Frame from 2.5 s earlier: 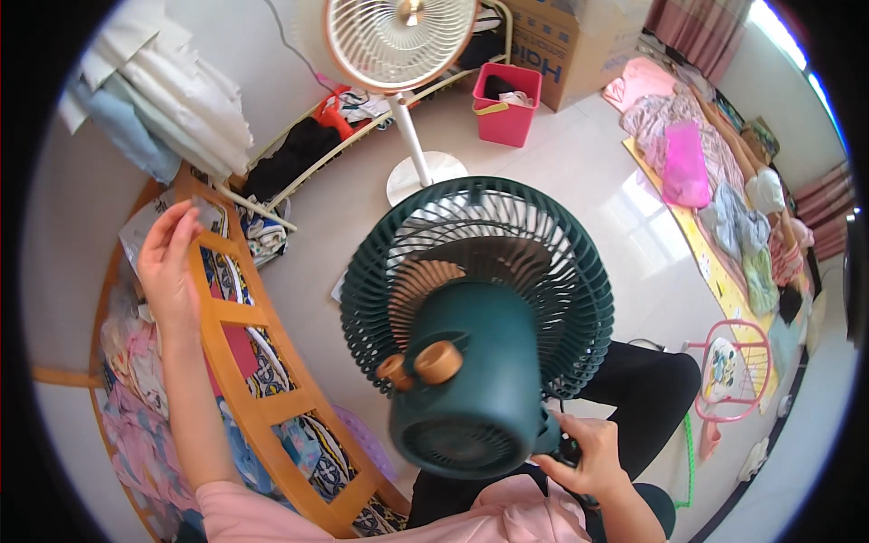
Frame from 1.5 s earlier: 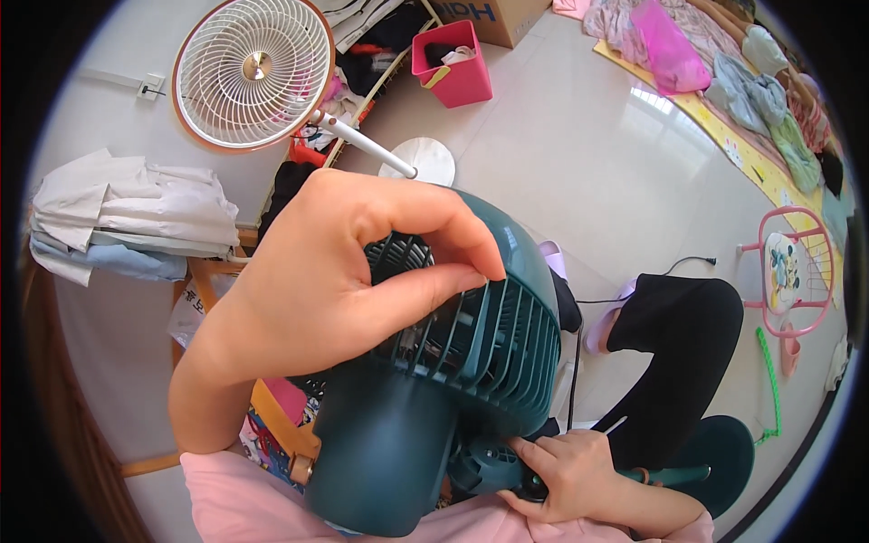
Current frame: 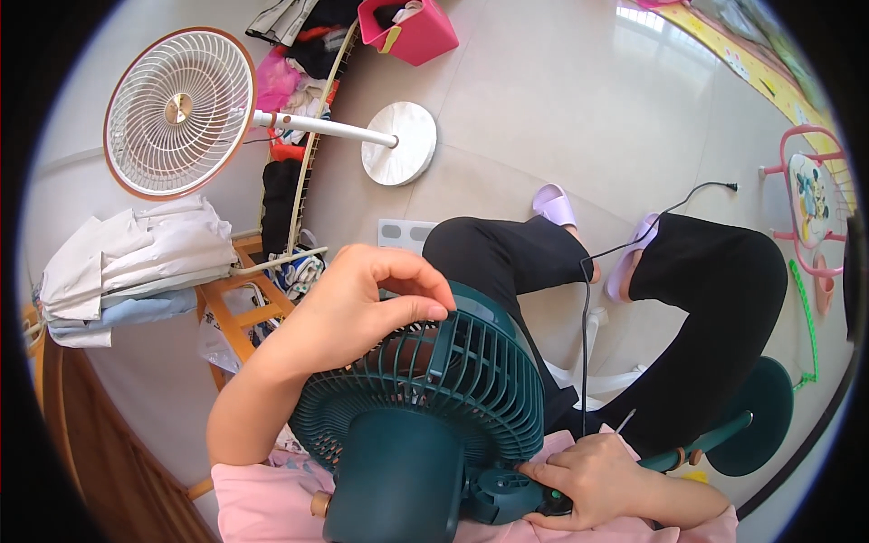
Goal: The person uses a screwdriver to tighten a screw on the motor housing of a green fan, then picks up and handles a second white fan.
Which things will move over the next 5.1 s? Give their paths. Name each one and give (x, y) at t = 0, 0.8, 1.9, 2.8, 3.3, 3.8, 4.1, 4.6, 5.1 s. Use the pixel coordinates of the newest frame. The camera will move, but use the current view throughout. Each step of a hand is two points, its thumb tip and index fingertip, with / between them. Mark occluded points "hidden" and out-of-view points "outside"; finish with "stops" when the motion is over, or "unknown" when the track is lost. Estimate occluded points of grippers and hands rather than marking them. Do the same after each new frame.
dark green fan: (414, 407) (416, 384) (409, 388) stops
green-handled screwdriver: (565, 490) (574, 484) (574, 484) (574, 483) (572, 483) (576, 485) (573, 484) (572, 485) (585, 467)
small silver screw: (449, 314) hidden (459, 298) hidden hidden hidden hidden hidden hidden
left hand: (441, 306)/(446, 302) (464, 281)/(471, 281) (457, 280)/(458, 280) (457, 285)/(461, 281) (451, 279)/(453, 281) (449, 280)/(452, 281) (447, 283)/(448, 279) (448, 284)/(448, 281) (456, 297)/(448, 290)
right hand: (527, 517)/(528, 472) (546, 516)/(538, 463) (545, 515)/(537, 467) (545, 517)/(536, 467) (542, 518)/(535, 467) (544, 517)/(538, 469) (543, 517)/(539, 469) (541, 518)/(536, 468) (556, 506)/(542, 453)

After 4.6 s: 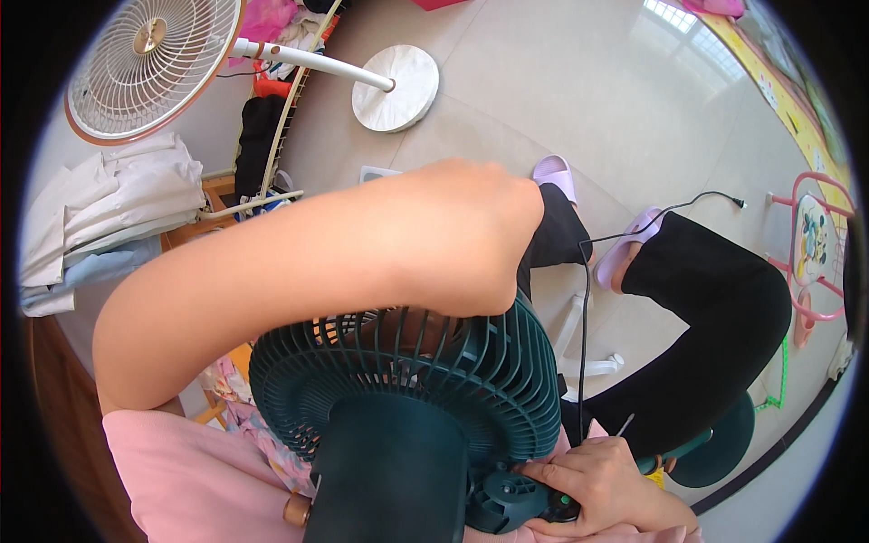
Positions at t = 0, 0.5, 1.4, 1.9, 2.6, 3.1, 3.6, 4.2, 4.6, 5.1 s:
dark green fan: (402, 394) (405, 395) (404, 400) (413, 396) (419, 388) stops
green-handled screwdriver: (572, 494) (593, 484) (547, 270) (594, 260) (673, 361) (618, 359) (600, 327) (591, 275) (593, 251) (609, 285)
left hand: (469, 271)/(469, 266) (475, 287)/(464, 275) (464, 290)/(458, 278) (487, 279)/(478, 270) (478, 280)/(473, 272) (472, 288)/(468, 280) (465, 270)/(482, 264) (460, 273)/(478, 258) (474, 277)/(490, 270) (482, 267)/(492, 265)
right hand: (538, 525)/(536, 475) (562, 520)/(550, 466) (499, 294)/(499, 289) (552, 257)/(542, 256) (748, 436)/(701, 353) (691, 450)/(649, 359) (678, 406)/(636, 326) (646, 264)/(610, 253) (671, 208)/(617, 226) (683, 298)/(637, 263)

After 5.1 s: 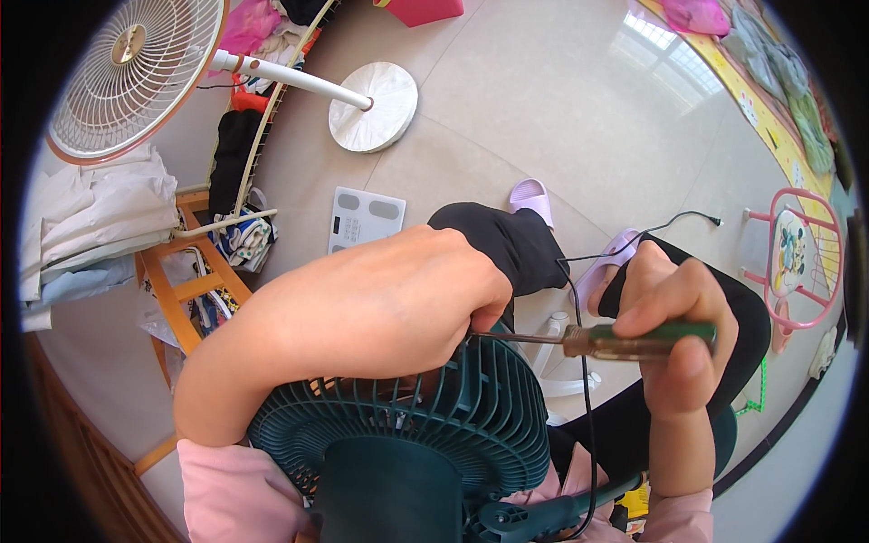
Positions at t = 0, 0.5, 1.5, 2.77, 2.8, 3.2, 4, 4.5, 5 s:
dark green fan: (399, 432) (398, 434) (399, 431) (399, 424) (399, 424) (397, 427) (397, 424) (396, 412) (392, 412)
green-handled screwdriver: (595, 342) (552, 383) (565, 340) (536, 372) (533, 387) (606, 358) (532, 274) (529, 236) (555, 280)
left hand: (464, 314)/(474, 311) (467, 317)/(472, 309) (455, 317)/(472, 316) (448, 312)/(484, 316) (450, 313)/(485, 318) (464, 316)/(478, 319) (466, 306)/(503, 320) (534, 278)/(518, 323) (525, 288)/(513, 324)
right hand: (668, 359)/(623, 317) (538, 471)/(573, 364) (600, 357)/(582, 311) (542, 439)/(542, 353) (527, 455)/(529, 377) (670, 490)/(663, 329) (535, 273)/(534, 248) (534, 162)/(529, 208) (587, 253)/(573, 247)

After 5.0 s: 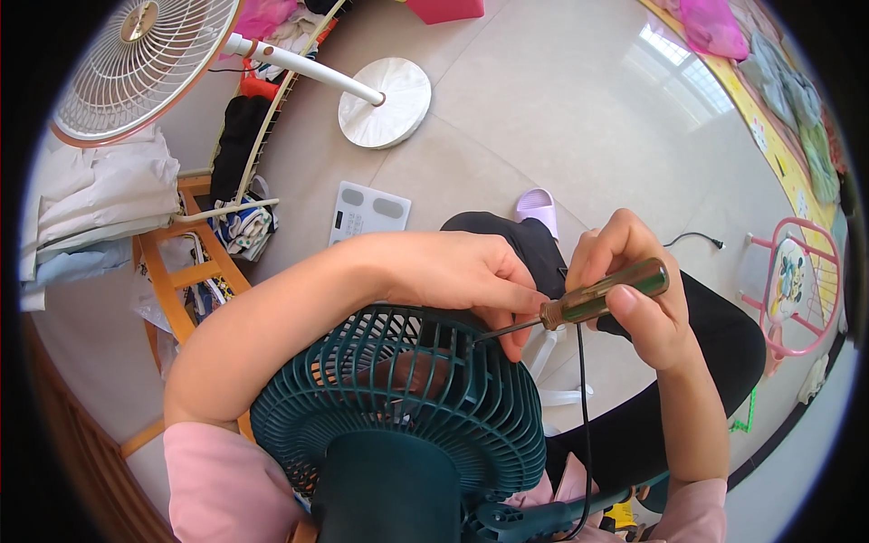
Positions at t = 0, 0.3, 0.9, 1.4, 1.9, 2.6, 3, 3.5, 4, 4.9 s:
green-handled screwdriver: (570, 308) (549, 289) (561, 308) (692, 304) (631, 322) (603, 308) (608, 309) (590, 302) (589, 291) (532, 312)
small silver screw: (477, 342) (475, 338) (471, 323) (566, 307) (570, 289) hidden hidden hidden hidden (483, 343)
left hand: (536, 309)/(521, 343) (538, 311)/(535, 330) (527, 314)/(525, 344) (484, 341)/(518, 350) (531, 310)/(542, 292) (545, 297)/(531, 259) (546, 296)/(533, 269) (538, 303)/(521, 274) (534, 301)/(516, 268) (522, 160)/(525, 202)
right hand: (604, 285)/(590, 276) (523, 297)/(529, 262) (539, 365)/(558, 295) (772, 295)/(738, 281) (588, 302)/(593, 292) (537, 294)/(544, 281) (544, 294)/(551, 284) (531, 296)/(538, 287) (531, 294)/(537, 286) (497, 341)/(497, 342)

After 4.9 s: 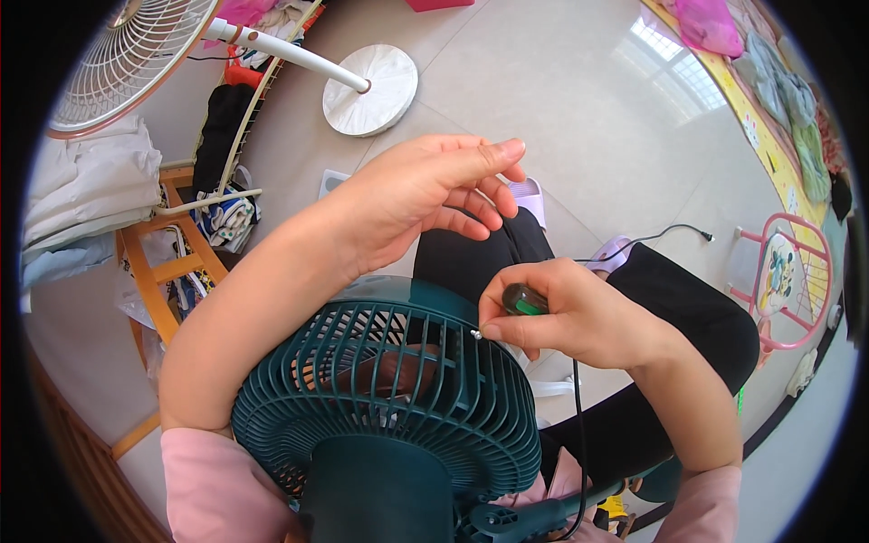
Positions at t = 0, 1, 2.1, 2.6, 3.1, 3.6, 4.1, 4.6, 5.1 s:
dark green fan: (386, 425) (391, 422) (389, 426) (387, 425) (388, 425) (388, 427) (395, 432) (380, 481) (380, 459)
green-handled screwdriver: (528, 301) (477, 308) (584, 384) (561, 387) (567, 377) (565, 358) (551, 378) (439, 491) (417, 496)
left hand: (521, 140)/(521, 185) (517, 139)/(516, 180) (482, 288)/(492, 306) (477, 286)/(495, 298) (476, 285)/(494, 301) (475, 289)/(493, 301) (479, 349)/(525, 317) (446, 421)/(491, 377) (410, 402)/(484, 386)
right hand: (492, 332)/(491, 333) (489, 328)/(497, 320) (580, 484)/(624, 362) (531, 448)/(569, 374) (553, 430)/(589, 354) (547, 383)/(586, 324) (525, 365)/(578, 351) (408, 484)/(381, 438) (438, 536)/(421, 516)

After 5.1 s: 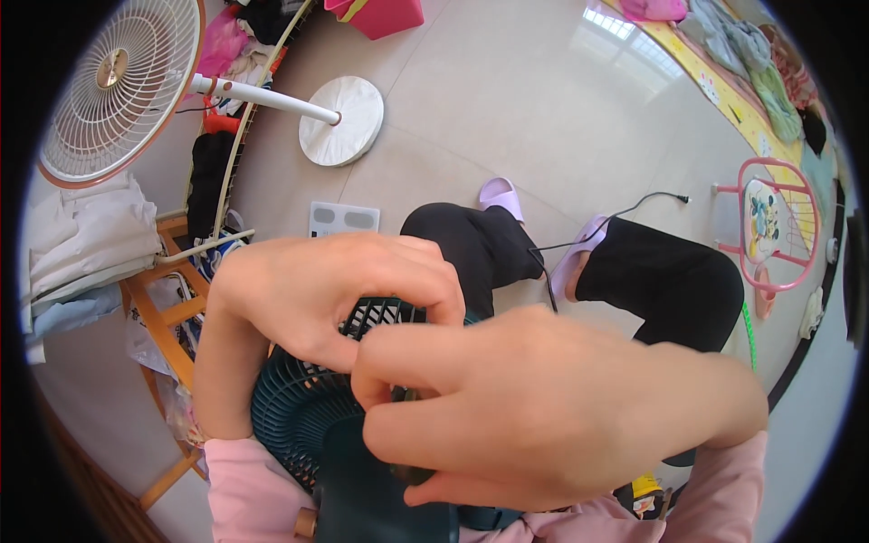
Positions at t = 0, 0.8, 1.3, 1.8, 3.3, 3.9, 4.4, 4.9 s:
dark green fan: (380, 414) (393, 407) (393, 401) (394, 408) (384, 414) (392, 406) stops
green-handled screwdriver: (410, 434) (442, 375) (451, 364) (534, 327) (426, 391) (432, 377) (439, 364) (451, 367)
left hand: (400, 362)/(459, 339) (407, 301)/(437, 296) (410, 301)/(441, 298) (424, 293)/(438, 293) (422, 295)/(440, 297) (407, 306)/(440, 299) (405, 303)/(444, 292) (427, 300)/(446, 296)
right hand: (436, 478)/(413, 450) (448, 465)/(430, 446) (452, 455)/(423, 419) (568, 435)/(576, 313) (426, 438)/(420, 428) (450, 469)/(387, 445) (423, 451)/(419, 450) (469, 453)/(445, 445)

